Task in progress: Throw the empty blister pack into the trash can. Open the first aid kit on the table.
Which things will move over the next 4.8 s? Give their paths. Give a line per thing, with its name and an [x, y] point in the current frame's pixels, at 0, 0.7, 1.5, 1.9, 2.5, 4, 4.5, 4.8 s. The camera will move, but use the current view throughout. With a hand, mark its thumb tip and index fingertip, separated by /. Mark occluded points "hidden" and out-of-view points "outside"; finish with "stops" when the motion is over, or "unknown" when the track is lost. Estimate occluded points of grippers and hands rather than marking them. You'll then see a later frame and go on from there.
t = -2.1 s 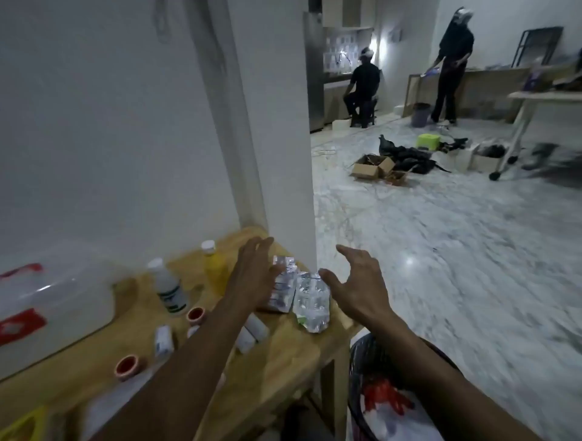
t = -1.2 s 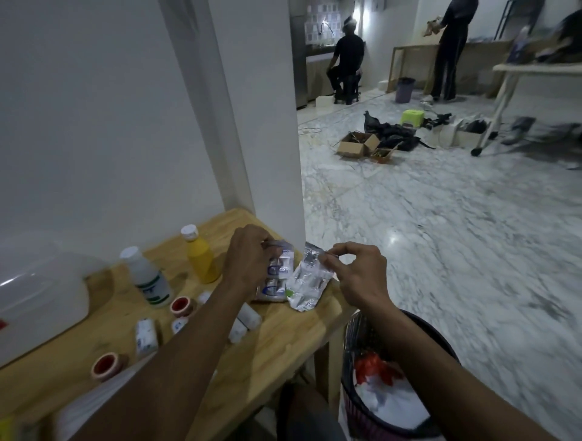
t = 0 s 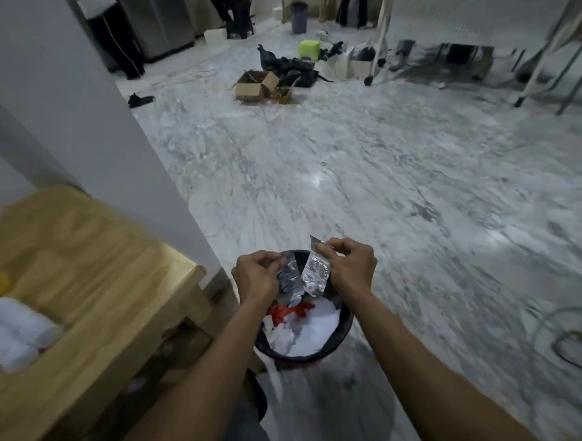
purple-printed foil blister pack: [289, 279] [298, 329] [298, 329] [298, 329] hidden hidden hidden hidden
silver foil blister pack: [316, 270] [311, 328] [311, 328] [311, 328] hidden hidden hidden hidden
left hand: [284, 257]/[281, 258] [298, 275]/[279, 264] [290, 263]/[271, 243] [215, 250]/[181, 211] outside outside unknown
right hand: [317, 244]/[324, 247] [308, 265]/[320, 262] [306, 246]/[316, 239] [247, 218]/[264, 197] outside outside outside outside

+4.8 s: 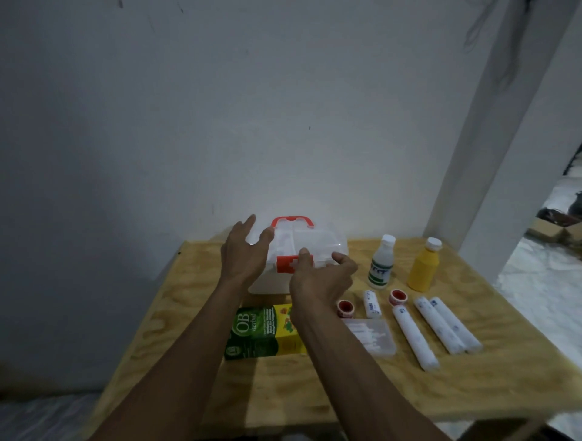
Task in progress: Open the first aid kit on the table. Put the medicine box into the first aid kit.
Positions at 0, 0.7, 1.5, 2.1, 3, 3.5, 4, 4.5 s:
clear first aid kit lid with red handle and latch: [296, 239] [295, 238] [293, 212] [283, 192] [284, 190] [287, 193] stops
green and yellow medicine box: [266, 331] [266, 331] [266, 331] [266, 331] [266, 331] [266, 331] [259, 333] [309, 290]
left hand: [269, 225]/[252, 212] [267, 226]/[251, 212] [277, 228]/[237, 217] [274, 244]/[264, 235] [273, 245]/[263, 237] [275, 247]/[265, 242] stops
right hand: [307, 249]/[337, 251] [293, 256]/[305, 249] [300, 186]/[303, 179] [293, 145]/[299, 135] [306, 146]/[309, 138] [312, 258]/[313, 242] [260, 343]/[257, 304] [313, 297]/[309, 256]

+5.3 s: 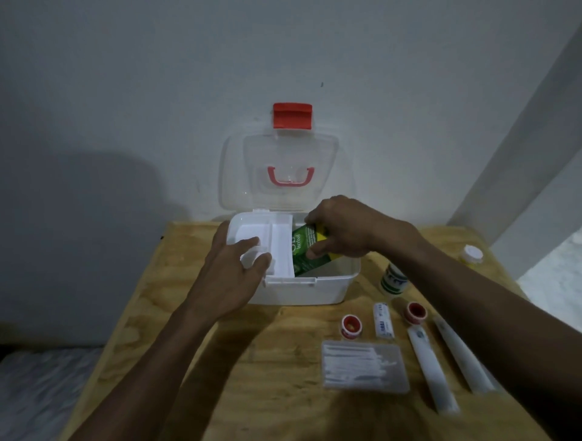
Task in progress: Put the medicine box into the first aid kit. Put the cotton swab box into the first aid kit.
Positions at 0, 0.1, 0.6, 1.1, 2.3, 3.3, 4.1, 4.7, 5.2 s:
green and yellow medicine box: [314, 247] [312, 249] [312, 262] [305, 266] stops
clear cotton swab box: [364, 366] [364, 366] [364, 366] [364, 366] [364, 366] [362, 366] [342, 231] [313, 239] [311, 245]
right hand: [306, 253]/[311, 232] [301, 256]/[305, 235] [308, 259]/[298, 243] [304, 244]/[296, 215] [307, 231]/[306, 203] [370, 398]/[368, 344] [347, 245]/[351, 210] [311, 253]/[311, 220] [305, 245]/[300, 223]

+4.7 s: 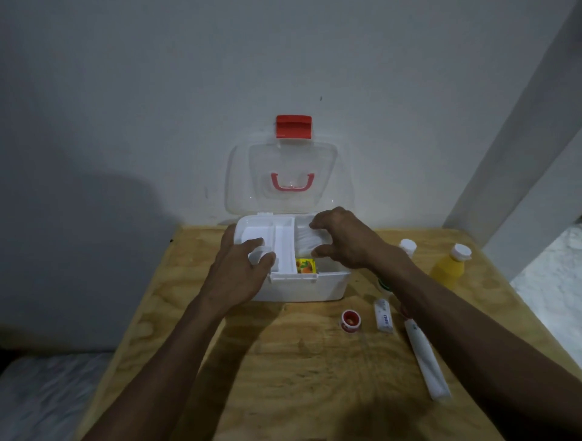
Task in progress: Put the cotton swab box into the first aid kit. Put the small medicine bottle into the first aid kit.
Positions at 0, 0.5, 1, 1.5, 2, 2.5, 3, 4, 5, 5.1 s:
clear cotton swab box: [314, 240] [312, 246] [311, 246] [309, 246] [315, 251] [321, 256] [327, 260] stops
small red and white round container: [350, 320] [350, 320] [350, 320] [350, 320] [350, 320] [350, 320] [350, 320] [351, 320] [245, 229] [248, 225]
small red and white round container: hidden hidden hidden hidden hidden hidden hidden [408, 310] [279, 221] [268, 217]
left hand: [271, 249]/[261, 236] [271, 250]/[260, 236] [271, 248]/[260, 235] [271, 249]/[261, 235] [272, 249]/[261, 235] [271, 249]/[260, 235] [275, 245]/[254, 223] [361, 329]/[354, 322] [252, 230]/[248, 228] [254, 226]/[249, 226]
right hand: [313, 252]/[312, 222] [307, 245]/[302, 225] [313, 242]/[304, 225] [304, 224]/[300, 215] [295, 220]/[291, 215] [296, 220]/[292, 213] [394, 252]/[390, 242] [408, 309]/[409, 306] [272, 221]/[277, 221] [261, 216]/[264, 215]

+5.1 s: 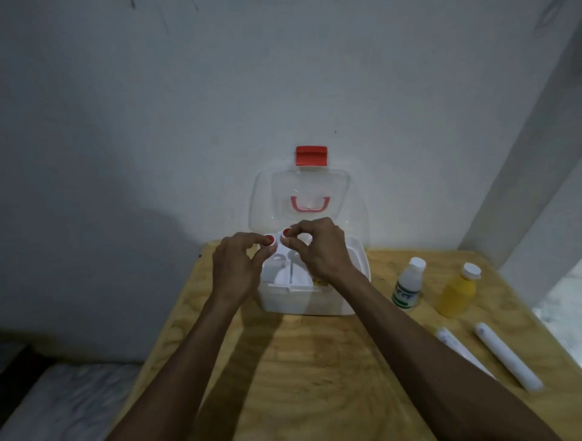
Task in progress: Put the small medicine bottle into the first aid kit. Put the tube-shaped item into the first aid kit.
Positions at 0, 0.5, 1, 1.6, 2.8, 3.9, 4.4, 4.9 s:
small red and white round container: [287, 235] [281, 243] [280, 246] stops
short white wrapped roll: [395, 332] [395, 332] [395, 332] [395, 332] [395, 328] [269, 264] [278, 268] [280, 269]
long white wrapped roll: hidden hidden hidden hidden [438, 373] [310, 252] [296, 254] [297, 256]
left hand: [275, 242]/[270, 242] [276, 250]/[268, 246] [270, 252]/[268, 244] [277, 251]/[267, 240] [406, 330]/[397, 327] [273, 269]/[265, 254] [272, 263]/[266, 255] [275, 264]/[268, 257]
right hand: [281, 233]/[283, 233] [275, 244]/[278, 242] [276, 245]/[279, 242] [318, 246]/[318, 238] [435, 373]/[432, 377] [310, 246]/[320, 240] [296, 244]/[307, 244] [295, 252]/[304, 250]

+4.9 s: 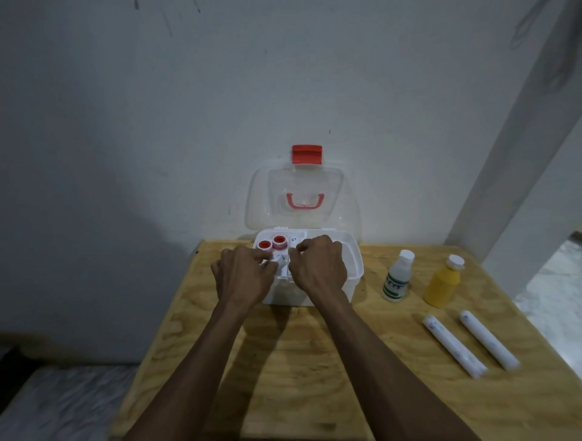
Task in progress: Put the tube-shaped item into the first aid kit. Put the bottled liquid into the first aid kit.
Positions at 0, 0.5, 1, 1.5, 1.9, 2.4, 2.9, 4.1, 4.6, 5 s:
short white wrapped roll: [277, 263] [271, 264] [265, 265] stops
white bottle with green label: [397, 276] [397, 276] [397, 276] [403, 273] [403, 273] [416, 254] [338, 221] [333, 251] stops
yellow bottle with white cap: [444, 282] [444, 282] [444, 282] [445, 282] [443, 282] [448, 257] [367, 234] [344, 261] [350, 261] [350, 261]
left hand: [273, 257]/[266, 251] [310, 262]/[300, 243] [417, 273]/[407, 248] [415, 264]/[409, 250] [416, 264]/[410, 251] [425, 231]/[416, 215] [345, 195]/[336, 184] [334, 236]/[336, 225] [330, 229]/[333, 213] [429, 273]/[411, 264]
right hand: [292, 246]/[301, 244] [361, 251]/[364, 238] [465, 265]/[472, 251] [455, 266]/[460, 255] [450, 267]/[457, 259] [460, 236]/[467, 226] [375, 208]/[379, 198] [343, 249]/[345, 240] [362, 248]/[365, 234] [464, 278]/[469, 266]

